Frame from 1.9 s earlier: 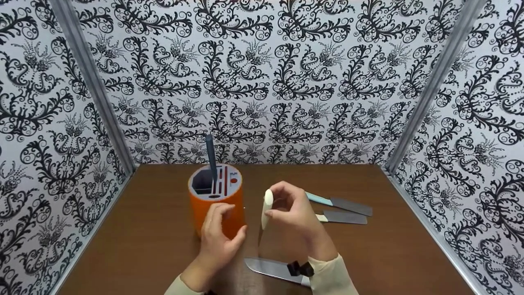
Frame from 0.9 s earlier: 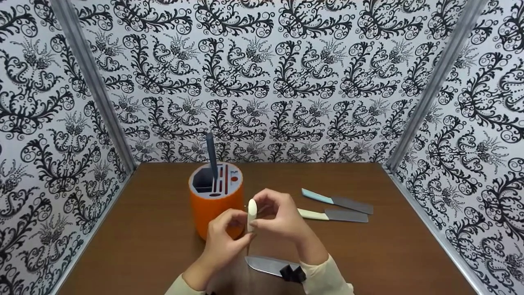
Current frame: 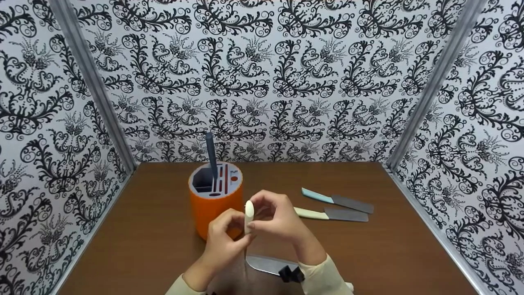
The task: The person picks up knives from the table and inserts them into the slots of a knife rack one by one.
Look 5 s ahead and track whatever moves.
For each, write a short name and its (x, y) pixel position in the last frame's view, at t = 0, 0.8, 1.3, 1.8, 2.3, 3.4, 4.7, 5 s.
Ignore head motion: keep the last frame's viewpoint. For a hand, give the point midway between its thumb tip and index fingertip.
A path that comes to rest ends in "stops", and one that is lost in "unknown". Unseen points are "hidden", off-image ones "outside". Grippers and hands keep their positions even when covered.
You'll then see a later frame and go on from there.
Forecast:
cream-handled knife: (248, 229) (247, 227) (241, 223) (226, 215) (204, 209) (199, 165) (204, 137) (212, 144)
left hand: (255, 229) (253, 225) (248, 222) (233, 213) (209, 207) (198, 161) (209, 134) (215, 140)
right hand: (249, 219) (248, 218) (260, 200) (247, 199) (240, 207) stops

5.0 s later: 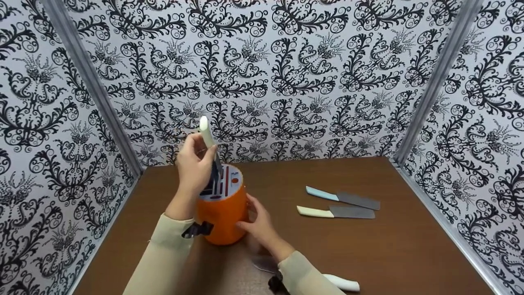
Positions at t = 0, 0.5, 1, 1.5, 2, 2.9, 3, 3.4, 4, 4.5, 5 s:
cream-handled knife: (211, 147) (220, 161) (220, 164) (221, 170) stops
left hand: (214, 144) (222, 157) (221, 160) (212, 159) (188, 168) (190, 190) (193, 193) (204, 203) (209, 207) stops

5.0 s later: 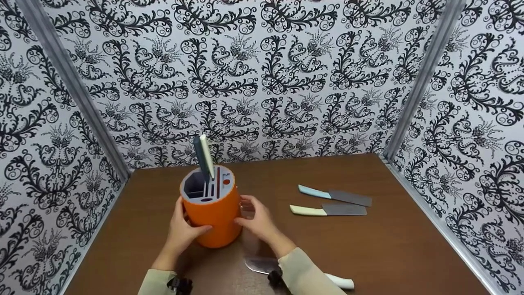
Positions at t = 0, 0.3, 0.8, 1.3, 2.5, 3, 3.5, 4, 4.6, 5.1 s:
cream-handled cleaver knife: (325, 211) (325, 211) (325, 211) (325, 211) (325, 212) (323, 214) (311, 210) (279, 200) stops
right hand: (239, 210) (251, 201) (272, 198) (291, 200) (298, 212) (295, 215) (280, 200) (286, 179) (296, 173) (299, 173)

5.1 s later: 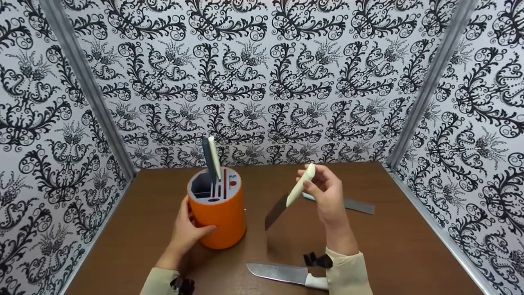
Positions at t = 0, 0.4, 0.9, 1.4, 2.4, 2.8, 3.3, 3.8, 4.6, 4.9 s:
cream-handled cleaver knife: (289, 201) (290, 203) (277, 213) (271, 217) (267, 219) (264, 218) stops
left hand: (205, 209) (191, 201) (193, 200) (243, 202) (262, 213) (263, 216) (266, 217) stops
right hand: (305, 176) (305, 178) (288, 189) (277, 197) (269, 202) stops

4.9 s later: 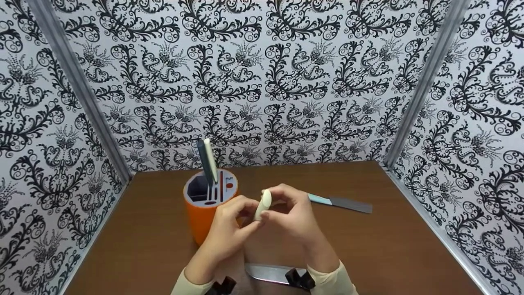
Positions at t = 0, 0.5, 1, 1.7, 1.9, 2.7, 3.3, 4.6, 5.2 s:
cream-handled cleaver knife: (259, 218) (247, 211) (230, 209) (210, 206) (205, 202) (195, 177) (201, 168) (216, 166) (218, 169)
left hand: (266, 218) (253, 210) (235, 206) (205, 200) (198, 197) (187, 177) (196, 165) (217, 162) (219, 164)
right hand: (262, 205) (274, 192) (255, 200) (236, 216) stops

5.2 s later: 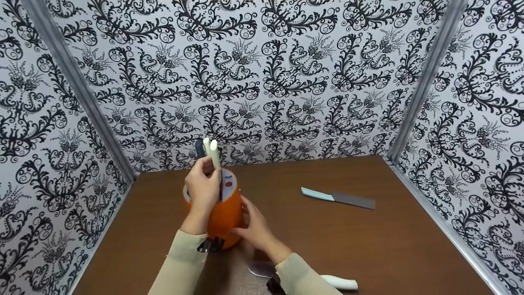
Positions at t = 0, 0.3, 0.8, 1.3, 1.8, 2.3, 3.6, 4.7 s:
left hand: (218, 164) (214, 164) (198, 171) (179, 187) (184, 195) (199, 204) (204, 209) (205, 209)
right hand: (236, 213) (236, 213) (236, 214) (237, 214) (237, 214) (237, 213) (238, 214) (258, 200)

